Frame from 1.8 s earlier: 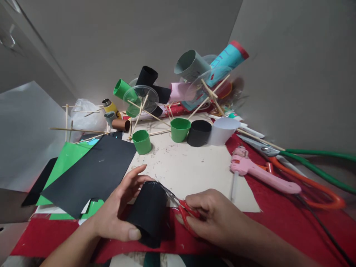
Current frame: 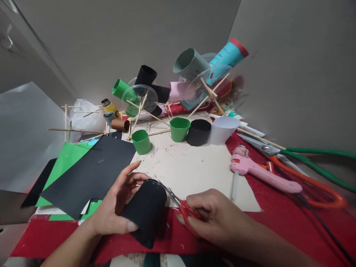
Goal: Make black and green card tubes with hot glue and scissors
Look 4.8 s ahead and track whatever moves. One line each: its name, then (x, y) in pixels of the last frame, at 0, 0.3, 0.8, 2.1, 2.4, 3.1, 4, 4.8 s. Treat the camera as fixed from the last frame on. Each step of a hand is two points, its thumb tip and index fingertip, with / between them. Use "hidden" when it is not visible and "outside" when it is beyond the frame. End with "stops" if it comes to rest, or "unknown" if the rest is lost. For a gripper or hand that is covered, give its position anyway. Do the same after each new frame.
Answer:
black card tube: (145, 211) (143, 214) (140, 219) (144, 227) (144, 230) (146, 220) (145, 226) (146, 230)
small red-handled scissors: (181, 204) (181, 206) (181, 211) (182, 216) (181, 216) (184, 208) (184, 215) (182, 215)
left hand: (135, 230)/(137, 164) (135, 241)/(141, 166) (129, 247)/(142, 167) outside/(149, 177) outside/(150, 178) (134, 260)/(148, 173) outside/(151, 177) outside/(152, 180)
right hand: (190, 218)/(204, 222) (190, 221)/(205, 225) (193, 224)/(207, 226) (195, 228)/(208, 230) (195, 229)/(207, 232) (193, 221)/(208, 225) (199, 227)/(211, 229) (199, 228)/(210, 232)

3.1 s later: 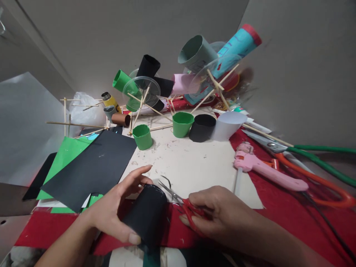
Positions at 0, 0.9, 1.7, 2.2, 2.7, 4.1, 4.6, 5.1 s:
black card tube: (147, 215) (145, 221) (147, 225) (148, 223) (149, 199) (147, 181) stops
small red-handled scissors: (185, 204) (184, 211) (183, 211) (184, 208) (186, 195) outside (184, 246) (182, 233)
left hand: (135, 254)/(149, 169) outside/(152, 173) outside/(153, 175) outside/(152, 174) (154, 223)/(146, 162) (141, 257)/(154, 252) outside (132, 219)/(142, 208)
right hand: (194, 216)/(209, 221) (200, 222)/(212, 224) (200, 224)/(211, 227) (200, 217)/(212, 219) (186, 207)/(202, 211) unknown

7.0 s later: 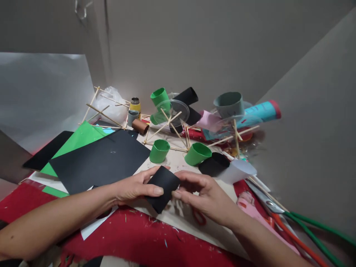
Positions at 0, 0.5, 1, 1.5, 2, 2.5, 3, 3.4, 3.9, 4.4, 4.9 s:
black card tube: (162, 188) (169, 169) (170, 173) (161, 189) (153, 172) (151, 169) (152, 170) (153, 171) (153, 173) stops
small red-handled scissors: (196, 212) (196, 212) (196, 212) (195, 206) (194, 202) (197, 204) (200, 223) (183, 216) (177, 211) (175, 208) (175, 206)
left hand: (163, 191)/(171, 172) (150, 160)/(158, 157) (157, 167)/(161, 160) (165, 208)/(172, 174) (160, 178)/(161, 169) (155, 173)/(157, 167) (156, 172)/(158, 167) (156, 170)/(160, 175) (157, 171)/(160, 175) stops
right hand: (173, 192)/(169, 186) (171, 172)/(175, 178) (172, 176)/(175, 179) (170, 192)/(165, 183) (202, 206)/(207, 213) (205, 213)/(210, 218) (190, 231)/(215, 244) (185, 228)/(196, 232) (183, 220)/(186, 218) (180, 217)/(184, 215) (178, 212)/(185, 214)

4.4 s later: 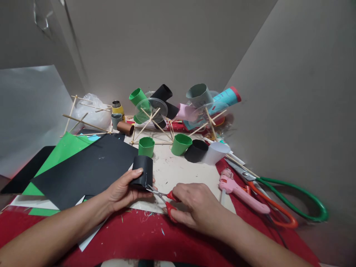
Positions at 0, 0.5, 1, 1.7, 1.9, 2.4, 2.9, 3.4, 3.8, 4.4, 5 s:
small red-handled scissors: (167, 200) (167, 198) (167, 198) (170, 197) (168, 198) (168, 197) (168, 198) (168, 200) (168, 201) (169, 199) (171, 190)
left hand: (143, 170)/(149, 173) (145, 170)/(150, 174) (145, 170)/(150, 175) (144, 169)/(149, 172) (143, 169)/(148, 172) (139, 163)/(147, 167) (140, 167)/(149, 170) (142, 170)/(149, 172) stops
right hand: (172, 207)/(176, 204) (170, 202)/(176, 203) (170, 199)/(177, 203) (174, 200)/(177, 203) (172, 203)/(175, 203) (172, 202)/(175, 201) (169, 203)/(173, 201) (170, 206)/(174, 204) (169, 205)/(175, 207) (169, 201)/(177, 208) (172, 194)/(177, 199)

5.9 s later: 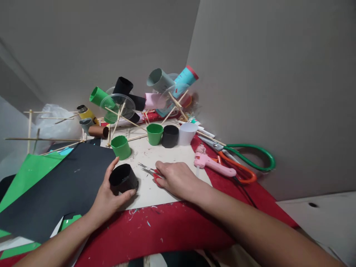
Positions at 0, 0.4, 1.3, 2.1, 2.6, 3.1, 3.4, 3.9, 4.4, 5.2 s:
black card tube: (123, 182) (126, 183) (124, 183) (126, 188) (129, 186) stops
pink hot glue gun: (210, 162) (210, 162) (210, 162) (200, 160) (190, 174) (174, 195) (167, 189) (165, 189) (165, 191) (162, 198)
left hand: (134, 189)/(118, 159) (134, 187)/(118, 158) (132, 185)/(118, 156) (128, 197)/(128, 182) (130, 195)/(129, 189) (130, 195)/(126, 199) (130, 193)/(125, 199) (130, 192)/(127, 197) (130, 192)/(130, 192) (130, 192)/(128, 195)
right hand: (158, 178)/(160, 174) (156, 182)/(159, 175) (156, 174)/(157, 168) (206, 165)/(203, 158) unknown

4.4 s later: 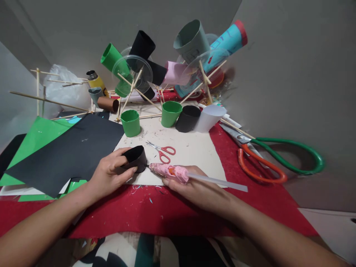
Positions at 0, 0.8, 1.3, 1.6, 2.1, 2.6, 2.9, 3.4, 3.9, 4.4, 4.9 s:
pink hot glue gun: (172, 172) (168, 178) (167, 181) (179, 176) (209, 161) (210, 164) stops
left hand: (134, 167)/(134, 167) (134, 167)/(132, 169) (134, 168)/(131, 170) (136, 168)/(136, 161) (142, 174)/(122, 131) (139, 173)/(121, 131) (137, 172)/(145, 154) (146, 161)/(153, 149) (146, 161)/(156, 146) (137, 166)/(156, 154) (136, 159)/(140, 149)
right hand: (166, 180)/(152, 167) (162, 185)/(149, 175) (160, 187)/(150, 180) (171, 180)/(161, 175) (211, 167)/(213, 165) (215, 171)/(212, 160) (191, 166)/(187, 162) (176, 158)/(174, 158) (179, 157)/(176, 156) (195, 158)/(192, 158) (201, 139)/(196, 139)

